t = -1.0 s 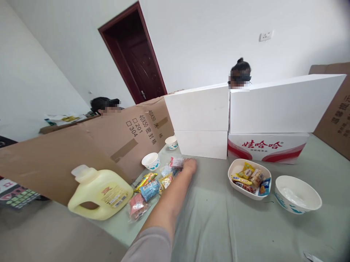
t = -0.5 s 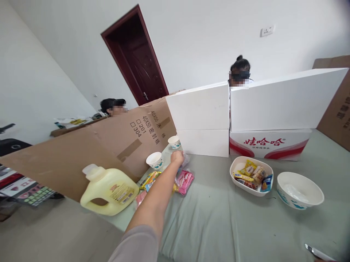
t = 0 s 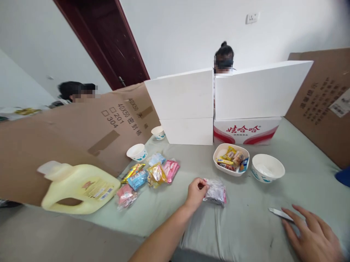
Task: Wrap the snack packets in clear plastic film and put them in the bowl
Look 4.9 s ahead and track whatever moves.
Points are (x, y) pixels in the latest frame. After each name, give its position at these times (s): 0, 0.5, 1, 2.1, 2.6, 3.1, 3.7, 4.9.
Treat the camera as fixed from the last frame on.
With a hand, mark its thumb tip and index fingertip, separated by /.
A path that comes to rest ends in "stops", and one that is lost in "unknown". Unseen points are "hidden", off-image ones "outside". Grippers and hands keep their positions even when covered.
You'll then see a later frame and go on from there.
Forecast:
dark red snack packet: (215, 192) (215, 193) (219, 194) (226, 199) (233, 200) (226, 216) (224, 146) (222, 149)
clear plastic film: (215, 192) (215, 192) (220, 192) (228, 192) (232, 226) (234, 235) (223, 209) (228, 216)
white utility knife: (284, 215) (219, 196) (296, 231) (304, 234) stops
left hand: (208, 185)/(205, 187) (209, 190)/(208, 191) (222, 211)/(226, 198) (209, 192)/(214, 191) (229, 200)/(234, 192) (221, 234)/(225, 210) (228, 154)/(223, 142) (190, 251)/(201, 229)
right hand: (287, 221)/(284, 212) (224, 199)/(218, 196) (263, 216)/(267, 200) (239, 200)/(236, 192) (249, 201)/(240, 199) (245, 199)/(238, 190) (245, 200)/(237, 191) outside/(255, 242)

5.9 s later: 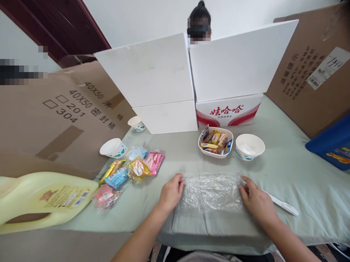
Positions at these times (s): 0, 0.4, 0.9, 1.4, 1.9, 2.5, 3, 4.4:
clear plastic film: (211, 193) (212, 190) (218, 191) (216, 192) (212, 193) (223, 204) (220, 201) (223, 208)
left hand: (181, 182)/(183, 178) (183, 178)/(184, 174) (220, 206)/(220, 183) (212, 204)/(212, 180) (185, 214)/(190, 206) (186, 225)/(195, 219) (184, 208)/(188, 211) (205, 206)/(206, 194)
right hand: (241, 186)/(241, 178) (242, 182)/(242, 176) (244, 180)/(245, 175) (222, 197)/(220, 177) (231, 192)/(228, 177) (262, 237)/(252, 225) (260, 211)/(254, 213) (260, 236)/(247, 221)

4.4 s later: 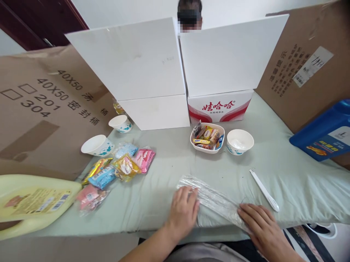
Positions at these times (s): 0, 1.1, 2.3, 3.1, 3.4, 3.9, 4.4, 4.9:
clear plastic film: (214, 202) (210, 193) (206, 187) (206, 187) (202, 185) (203, 182) (204, 180) (198, 177)
left hand: (197, 200)/(198, 188) (214, 229)/(220, 207) (202, 188)/(206, 182) (200, 194)/(208, 179) (194, 186)/(200, 171) (198, 184)/(200, 180) (198, 184)/(201, 176) (183, 174)/(186, 171)
right hand: (248, 224)/(237, 212) (203, 180)/(203, 179) (211, 229)/(202, 208) (213, 196)/(207, 198) (206, 177)/(204, 178) (205, 173)/(204, 174) (208, 171)/(206, 166) (197, 201)/(192, 178)

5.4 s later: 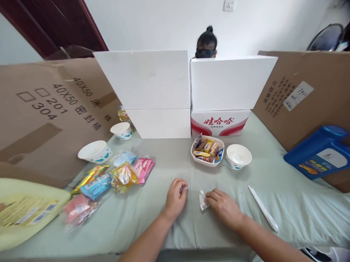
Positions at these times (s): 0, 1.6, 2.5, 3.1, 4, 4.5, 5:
pink snack packet: (143, 169) (161, 164) (196, 188) (195, 187) (197, 189) (198, 192) (198, 193)
clear plastic film: (143, 169) (161, 164) (196, 188) (195, 187) (199, 188) (198, 189) (200, 198)
white utility knife: (263, 208) (257, 197) (251, 198) (207, 187) (260, 201) stops
left hand: (184, 187)/(188, 186) (160, 173)/(163, 163) (203, 189)/(212, 189) (190, 196)/(187, 188) (181, 188)/(181, 191) (178, 193)/(182, 189) (186, 192)/(187, 196)
right hand: (211, 199)/(205, 200) (259, 208)/(257, 204) (256, 204)/(252, 198) (220, 190)/(208, 187) (211, 195)/(209, 191) (208, 201)/(201, 197) (202, 192)/(203, 184)

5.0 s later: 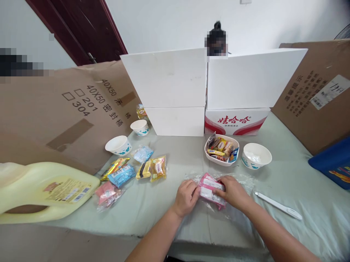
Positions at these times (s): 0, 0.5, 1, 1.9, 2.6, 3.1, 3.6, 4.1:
pink snack packet: (212, 191) (211, 198) (217, 175) (225, 144) stops
clear plastic film: (214, 195) (214, 209) (225, 205) (221, 213) (217, 203) (215, 196) (214, 195) (221, 195)
left hand: (200, 188)/(201, 192) (196, 183)/(199, 178) (197, 187)/(199, 181) (188, 206)/(199, 195) (190, 203)/(186, 199) (190, 185)/(190, 185) (186, 183)/(185, 184) (214, 209)/(219, 192)
right hand: (215, 190)/(216, 182) (217, 207)/(215, 193) unknown

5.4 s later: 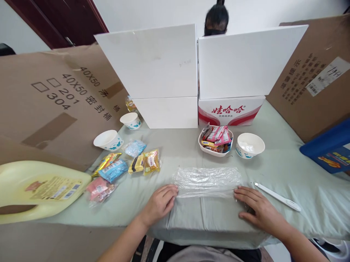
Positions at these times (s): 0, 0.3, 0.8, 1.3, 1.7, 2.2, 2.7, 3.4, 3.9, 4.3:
clear plastic film: (207, 182) (208, 183) (206, 176) (206, 175) (206, 177) (206, 182) (218, 202) (208, 184) (209, 189) (206, 182)
left hand: (173, 197)/(179, 197) (173, 195)/(179, 195) (177, 172)/(178, 173) (176, 173)/(178, 172) (176, 172)/(177, 167) (197, 191)/(198, 177) (209, 204)/(215, 202) (203, 204)/(210, 198) (204, 182)/(204, 180) (203, 183)/(208, 176)
right hand: (240, 211)/(233, 197) (243, 197)/(237, 195) (235, 173)/(233, 174) (233, 169)/(234, 172) (231, 172)/(235, 170) (223, 211)/(218, 187) (246, 236)/(239, 238) (202, 168)/(199, 166) (203, 166)/(201, 165) (209, 201)/(205, 189)

